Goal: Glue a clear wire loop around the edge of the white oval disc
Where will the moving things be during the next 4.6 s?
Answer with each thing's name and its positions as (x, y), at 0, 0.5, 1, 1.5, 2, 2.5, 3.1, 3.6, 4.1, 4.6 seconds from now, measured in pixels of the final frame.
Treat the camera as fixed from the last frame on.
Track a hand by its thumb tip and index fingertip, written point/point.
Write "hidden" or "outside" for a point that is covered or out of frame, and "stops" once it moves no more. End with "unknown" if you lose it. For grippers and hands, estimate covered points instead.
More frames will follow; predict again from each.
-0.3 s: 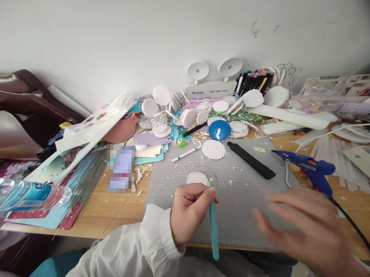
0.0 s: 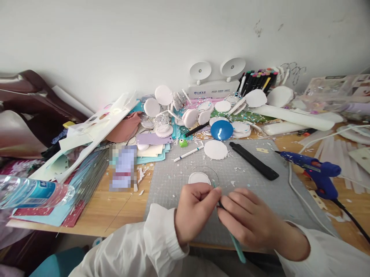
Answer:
teal tweezers: (229, 227) (266, 168) (249, 169) (246, 183) (246, 188) (245, 191) (240, 183) (236, 180) (236, 180) (259, 160)
left hand: (225, 188)/(211, 210) (201, 206)/(200, 158) (199, 198)/(186, 155) (201, 201)/(189, 159) (200, 202)/(190, 162) (200, 201)/(190, 162) (199, 199)/(189, 162) (199, 200)/(189, 163) (200, 201)/(189, 162) (197, 202)/(199, 167)
right hand: (229, 212)/(218, 216) (250, 159)/(262, 163) (240, 163)/(248, 168) (234, 179)/(243, 184) (231, 185)/(241, 188) (231, 186)/(242, 192) (229, 180)/(236, 182) (226, 176)/(233, 180) (228, 176)/(233, 180) (252, 157)/(254, 157)

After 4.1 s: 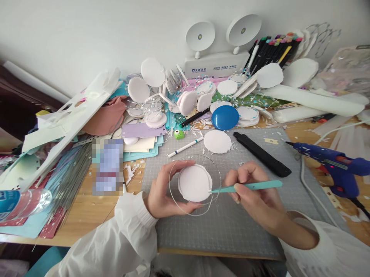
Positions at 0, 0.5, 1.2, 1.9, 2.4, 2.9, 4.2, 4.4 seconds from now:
teal tweezers: (247, 187) (282, 163) (203, 151) (230, 151) (222, 176) (224, 174) (227, 169) (231, 164)
white oval disc with wire loop: (195, 183) (196, 188) (203, 205) (202, 203) (191, 180) stops
left hand: (200, 210)/(186, 164) (195, 210)/(198, 170) (204, 232)/(212, 187) (201, 219)/(203, 186) (193, 182)/(192, 181) (189, 178)/(193, 180) (185, 174)/(188, 180) (188, 179)/(184, 188)
right hand: (236, 182)/(242, 186) (271, 158)/(273, 157) (195, 153)/(199, 153) (218, 152)/(226, 152) (216, 176)/(225, 178) (219, 174)/(227, 175) (224, 168)/(232, 167) (228, 163)/(234, 163)

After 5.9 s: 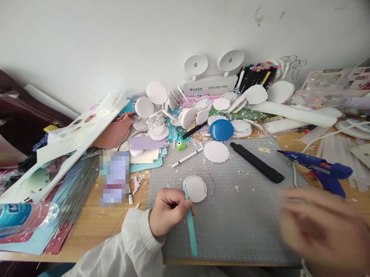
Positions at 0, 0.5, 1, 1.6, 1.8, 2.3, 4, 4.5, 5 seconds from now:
blue hot glue gun: (323, 168) (314, 164) (301, 157) (241, 176) (240, 177) (240, 178) (306, 161) stops
teal tweezers: (190, 219) (192, 229) (191, 225) (194, 223) (193, 224) (193, 224) (194, 227) (202, 219) (249, 162)
left hand: (196, 199)/(194, 220) (204, 212)/(192, 231) (202, 210)/(184, 223) (199, 216)/(179, 219) (206, 218)/(183, 221) (199, 216)/(179, 219) (197, 202)/(189, 224) (199, 196)/(182, 219) (192, 185)/(191, 182)

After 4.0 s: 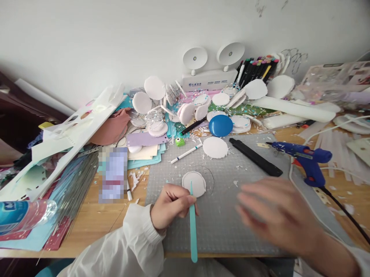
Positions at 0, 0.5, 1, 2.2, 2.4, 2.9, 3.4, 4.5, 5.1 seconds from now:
teal tweezers: (193, 222) (201, 214) (249, 157) (223, 171) (223, 171) (225, 168) stops
left hand: (197, 197)/(189, 219) (198, 191)/(182, 214) (191, 180)/(190, 177) (187, 181)/(194, 182) (187, 181)/(194, 183) (188, 181)/(195, 181) (188, 182)/(195, 181) (189, 183)/(195, 183) (188, 183)/(195, 180)
right hand: (244, 202)/(241, 202) (205, 218)/(202, 220) (240, 158)/(246, 158) (217, 174)/(222, 177) (217, 175)/(222, 177) (221, 170)/(223, 173) (220, 166)/(224, 170) (217, 167)/(220, 170) (219, 165)/(222, 168)

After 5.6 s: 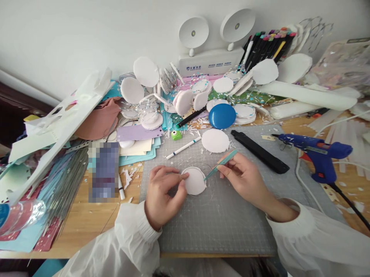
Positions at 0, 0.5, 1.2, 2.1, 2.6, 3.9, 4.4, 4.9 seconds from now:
teal tweezers: (222, 164) (239, 163) (240, 182) (242, 180) (232, 184) (232, 201) (274, 165) (308, 172)
white oval disc with wire loop: (193, 181) (194, 193) (193, 190) (188, 187) (181, 188) (195, 206) (195, 197) (199, 195)
left hand: (183, 182)/(191, 179) (180, 174)/(189, 189) (202, 220)/(198, 168) (204, 212)/(189, 167) (202, 199)/(184, 168) (213, 243)/(207, 183) (203, 225)/(196, 170) (206, 228)/(193, 167)
right hand: (217, 165)/(221, 168) (237, 160)/(238, 160) (220, 179)/(221, 186) (219, 175)/(221, 185) (210, 182)/(207, 186) (215, 198)/(206, 198) (274, 145)/(251, 155) (275, 160)/(273, 159)

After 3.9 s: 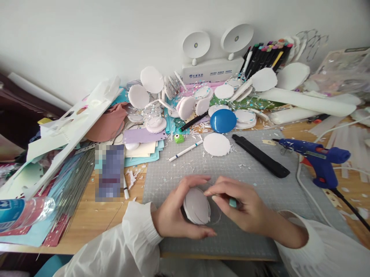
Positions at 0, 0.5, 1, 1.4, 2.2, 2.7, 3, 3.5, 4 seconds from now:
teal tweezers: (231, 202) (271, 167) (304, 174) (305, 202) (312, 200) (312, 202) (305, 197) (296, 197) (306, 188)
white oval disc with wire loop: (197, 206) (197, 198) (200, 196) (203, 198) (200, 201) stops
left hand: (213, 241)/(208, 183) (204, 224)/(197, 171) (206, 227)/(194, 168) (208, 233)/(205, 173) (182, 181)/(187, 189) (186, 182)/(182, 200) (184, 182)/(183, 197) (185, 180)/(184, 194) (185, 180)/(187, 192)
right hand: (216, 198)/(206, 198) (272, 148)/(250, 157) (272, 163)/(271, 162) (283, 195)/(283, 193) (287, 192)/(284, 193) (286, 194)/(283, 192) (279, 189)/(279, 190) (279, 190)/(278, 191) (280, 181)/(283, 182)

